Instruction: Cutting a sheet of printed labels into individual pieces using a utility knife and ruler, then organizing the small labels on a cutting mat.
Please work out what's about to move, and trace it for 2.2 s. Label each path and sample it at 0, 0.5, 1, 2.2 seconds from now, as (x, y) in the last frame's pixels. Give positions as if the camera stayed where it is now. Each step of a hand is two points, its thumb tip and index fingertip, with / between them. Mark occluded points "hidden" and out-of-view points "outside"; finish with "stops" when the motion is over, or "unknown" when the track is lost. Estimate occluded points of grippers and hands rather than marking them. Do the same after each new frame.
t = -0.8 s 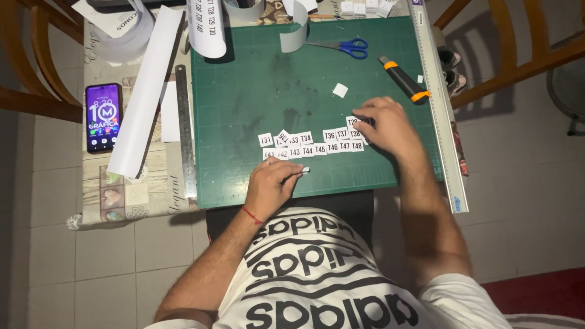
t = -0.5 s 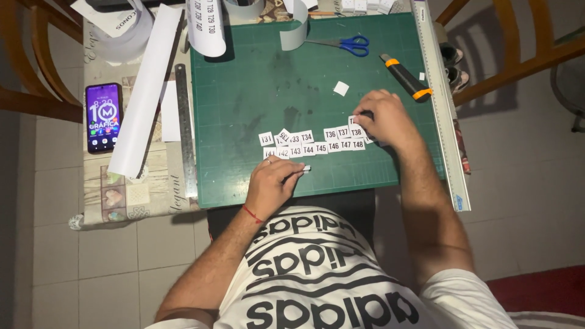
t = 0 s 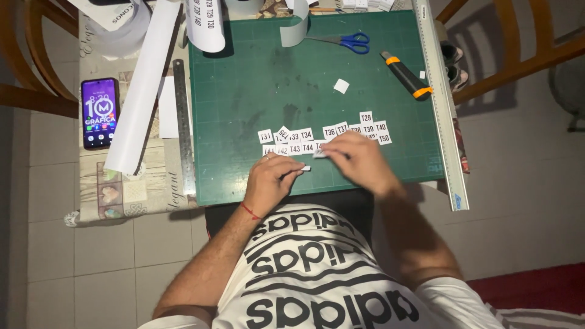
white label T29: (367, 118) (367, 118) (367, 119) (305, 171)
right hand: (325, 152)/(321, 149) (308, 172)/(306, 170) (369, 119)/(368, 111) (313, 175)/(309, 170)

